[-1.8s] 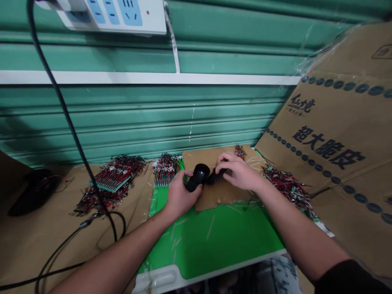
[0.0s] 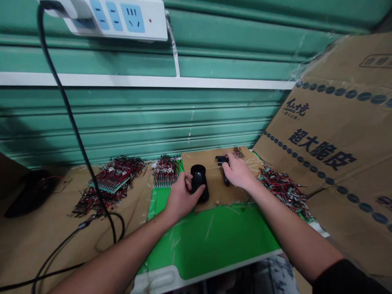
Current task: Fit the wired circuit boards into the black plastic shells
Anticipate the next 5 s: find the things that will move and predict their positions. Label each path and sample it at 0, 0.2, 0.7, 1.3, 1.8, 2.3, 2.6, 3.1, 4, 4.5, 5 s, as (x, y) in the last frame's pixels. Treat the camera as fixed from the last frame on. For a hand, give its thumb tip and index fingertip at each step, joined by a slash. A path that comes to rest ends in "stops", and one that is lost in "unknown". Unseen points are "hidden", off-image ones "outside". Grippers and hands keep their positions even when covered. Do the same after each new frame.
black plastic shell: (199, 182) (199, 183) (199, 181) (198, 184) (195, 189) stops
black plastic shell: (224, 168) (223, 171) (201, 173) stops
circuit board strip with red and black wires: (238, 153) (238, 153) (238, 155) (226, 151) (204, 162) (204, 168) (202, 172) (201, 164) (197, 167) (195, 171) (194, 171)
left hand: (202, 185)/(193, 179) (203, 186)/(193, 180) (203, 185)/(192, 180) (200, 181)/(195, 182) (199, 179)/(198, 183) (201, 180)/(200, 187) (201, 180)/(197, 189) (197, 176)/(197, 182) (197, 177)/(195, 179) (196, 178)/(190, 176) (194, 173)/(192, 176)
right hand: (224, 161)/(223, 157) (220, 165)/(221, 161) (236, 161)/(241, 162) (227, 156)/(231, 153) (203, 175)/(211, 172) (199, 180)/(204, 180) (198, 181)/(206, 185) (208, 171)/(209, 166) (205, 175)/(206, 174) (205, 180)/(206, 181) (208, 176)/(210, 182)

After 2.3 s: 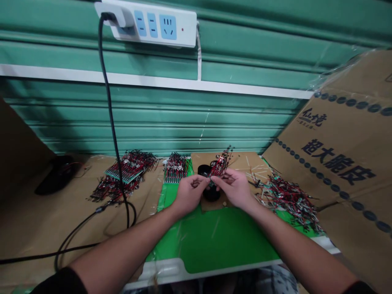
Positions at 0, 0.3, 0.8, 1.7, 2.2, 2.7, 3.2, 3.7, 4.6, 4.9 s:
circuit board strip with red and black wires: (219, 167) (217, 170) (215, 163) (212, 166) (210, 168) (208, 168) (204, 167) (204, 169) (201, 171) (201, 171)
left hand: (212, 179)/(209, 185) (212, 179)/(207, 188) (208, 174)/(207, 180) (209, 175)/(205, 177) (207, 176)/(201, 174) (206, 171)/(203, 174) (207, 174)/(205, 175) (211, 177)/(208, 180) (206, 174)/(204, 176) (207, 176)/(206, 176)
right hand: (211, 179)/(214, 180) (209, 180)/(216, 185) (219, 171)/(220, 167) (216, 175)/(216, 174) (216, 179)/(216, 180) (218, 176)/(220, 183) (216, 175)/(216, 179) (212, 180)/(212, 181) stops

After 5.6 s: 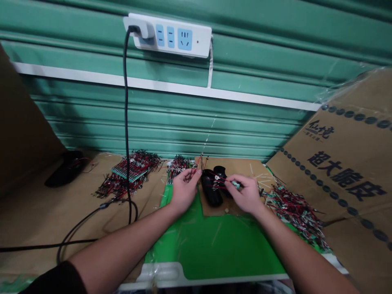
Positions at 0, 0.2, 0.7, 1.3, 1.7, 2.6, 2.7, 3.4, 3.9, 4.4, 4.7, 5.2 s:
circuit board strip with red and black wires: (196, 171) (197, 170) (207, 174) (216, 172) (218, 172) (218, 174) (218, 174) (215, 171) (216, 174) (214, 172) stops
small wired circuit board piece: (220, 180) (236, 170) (245, 169) stops
left hand: (203, 170)/(201, 175) (203, 171)/(201, 173) (216, 186)/(212, 174) (214, 184)/(211, 186) (215, 186)/(211, 188) (212, 185)/(211, 189) (210, 183)/(210, 187) (208, 184)/(204, 187) (208, 185)/(205, 189) (206, 188)/(202, 190) (206, 188)/(202, 190) (203, 182)/(199, 185)
right hand: (226, 181)/(225, 185) (243, 168)/(240, 171) (220, 179)/(217, 180) (217, 178)/(215, 181) (213, 183)/(214, 183) (214, 185)/(220, 188) (215, 184)/(221, 187) (223, 179)/(224, 187) (222, 183)/(224, 192) (220, 181)/(220, 183) (220, 177)/(223, 183) (216, 182)/(221, 186)

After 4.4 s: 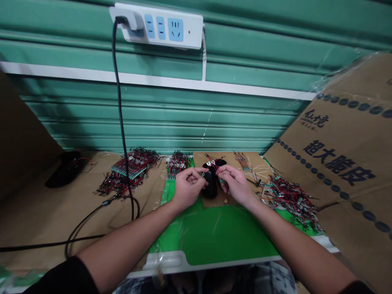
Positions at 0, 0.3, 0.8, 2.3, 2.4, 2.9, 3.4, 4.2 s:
circuit board strip with red and black wires: (212, 166) (212, 166) (210, 165) (209, 173) stops
left hand: (205, 181)/(201, 183) (205, 181)/(200, 183) (201, 175)/(197, 179) (210, 177)/(210, 180) (209, 177)/(208, 181) (208, 174)/(208, 177) stops
right hand: (218, 173)/(218, 175) (218, 170)/(221, 176) (214, 175)/(219, 178) (209, 172)/(207, 174) (209, 174)/(208, 177) (209, 181)/(211, 189) stops

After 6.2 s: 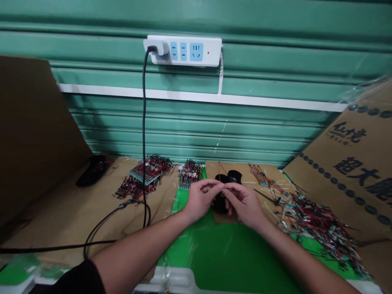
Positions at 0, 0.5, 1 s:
right hand: (223, 189)/(220, 190) (229, 185)/(227, 184) (226, 191)/(226, 188)

